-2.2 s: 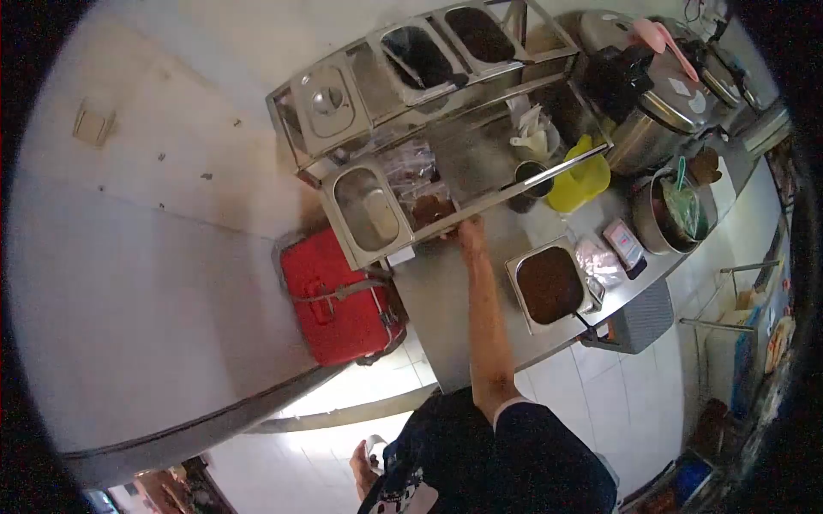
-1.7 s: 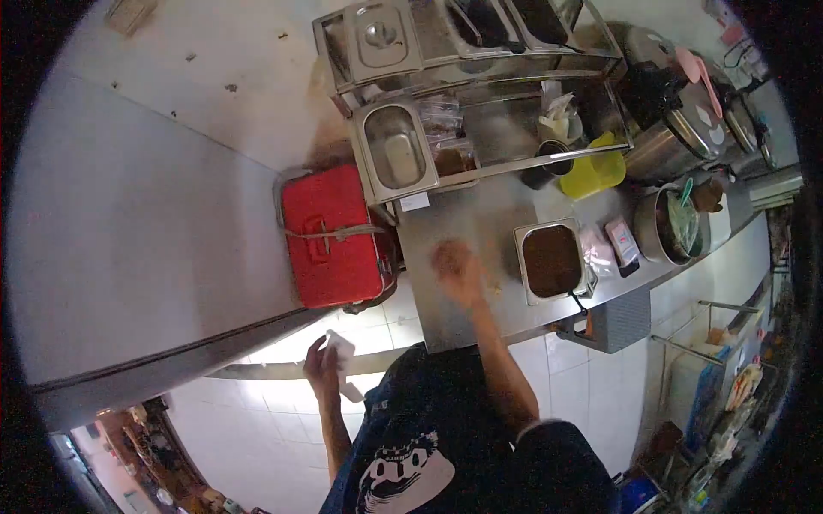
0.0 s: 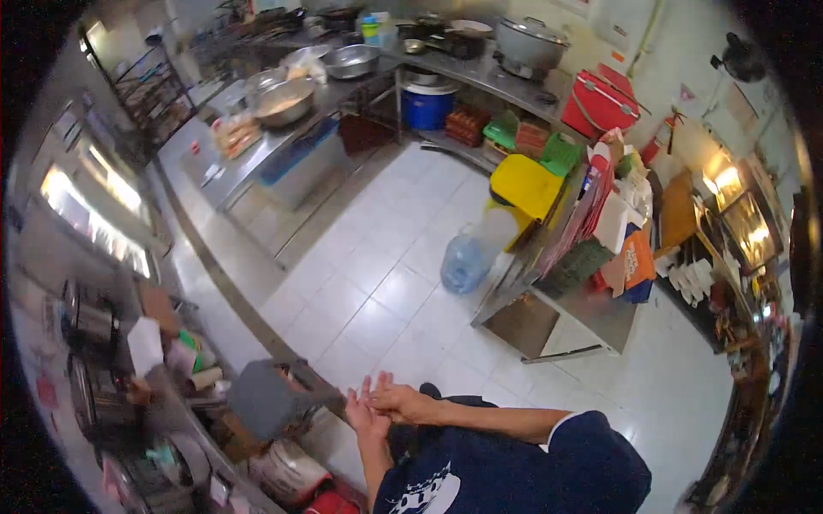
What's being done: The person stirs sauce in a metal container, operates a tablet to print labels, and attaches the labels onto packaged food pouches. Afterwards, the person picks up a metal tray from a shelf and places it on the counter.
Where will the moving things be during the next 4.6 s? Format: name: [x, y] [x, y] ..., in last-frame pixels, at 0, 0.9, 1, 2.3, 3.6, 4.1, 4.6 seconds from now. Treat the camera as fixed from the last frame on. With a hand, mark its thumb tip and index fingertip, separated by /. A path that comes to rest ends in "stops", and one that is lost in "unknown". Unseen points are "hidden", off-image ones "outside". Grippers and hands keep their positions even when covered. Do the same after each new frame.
left hand: [348, 390]/[367, 377] [337, 194]/[334, 207] [339, 197]/[337, 212] [432, 301]/[436, 317] [427, 491]/[426, 484] [357, 509]/[356, 501] [273, 393]/[276, 394]
right hand: [375, 414]/[368, 405] [482, 153]/[483, 154] [484, 149]/[485, 149] [378, 200]/[378, 201] [278, 439]/[279, 432] [333, 374]/[337, 372] [284, 249]/[287, 251]

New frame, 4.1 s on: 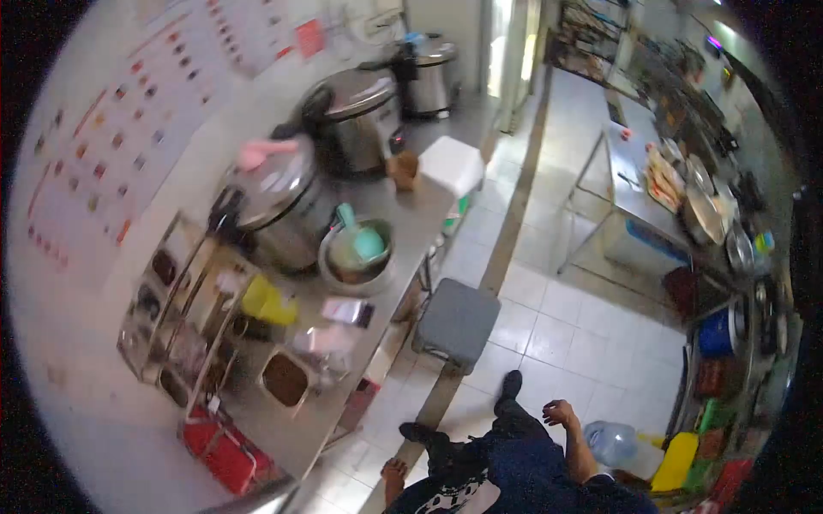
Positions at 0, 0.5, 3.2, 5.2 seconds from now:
left hand: [384, 460]/[391, 454] [501, 353]/[498, 353] [565, 48]/[565, 51] [614, 95]/[612, 96]
right hand: [546, 407]/[545, 408] [627, 305]/[625, 307] [602, 73]/[604, 73] [561, 66]/[560, 68]

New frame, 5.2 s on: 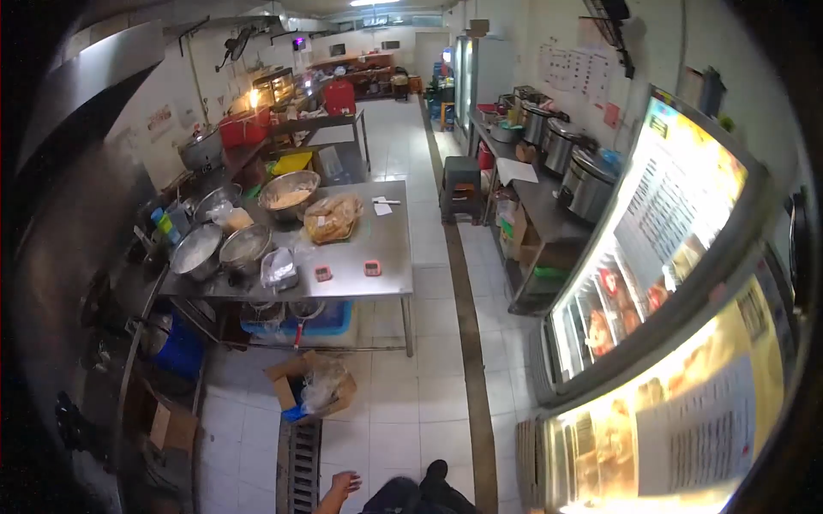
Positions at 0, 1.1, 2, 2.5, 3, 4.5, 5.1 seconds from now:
left hand: [354, 459]/[359, 460] [414, 123]/[417, 127] [384, 104]/[385, 107] [369, 90]/[370, 91] [352, 78]/[352, 79] [312, 71]/[312, 72] [307, 74]/[307, 75]
right hand: [524, 480]/[523, 481] [473, 188]/[476, 190] [431, 132]/[432, 134] [400, 93]/[399, 94] [379, 93]/[379, 95] [337, 74]/[337, 74] [332, 79]/[332, 80]

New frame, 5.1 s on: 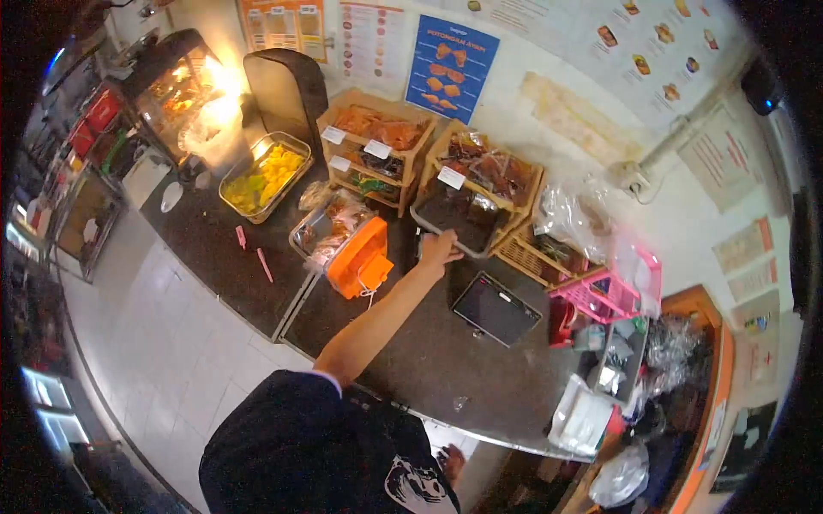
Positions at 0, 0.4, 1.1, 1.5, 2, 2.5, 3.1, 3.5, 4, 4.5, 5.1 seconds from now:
shallow steel tray: [457, 220] [428, 281] [363, 330] [367, 332] [367, 341] [340, 363] [206, 354] [105, 342] [55, 339] [41, 335] hidden
bunch of brown sauce pouches: [480, 208] [456, 254] [402, 306] [414, 318] [470, 211] hidden hidden hidden hidden hidden hidden
left hand: [453, 234]/[450, 236] [391, 315]/[390, 311] [335, 381]/[338, 373] [328, 369]/[327, 363] [322, 396]/[315, 384] [307, 425]/[301, 421] [203, 412]/[205, 402] [132, 394]/[134, 390] [81, 359]/[80, 357] [49, 343]/[53, 346] unknown
right hand: [451, 449]/[451, 444] [508, 356]/[515, 346] [404, 300]/[417, 271] [421, 299]/[420, 292] [486, 203]/[484, 201] [458, 178]/[465, 177] [324, 329]/[326, 327] [130, 317]/[135, 309] [66, 335]/[71, 336] [48, 317]/[52, 319] [28, 295]/[29, 297]

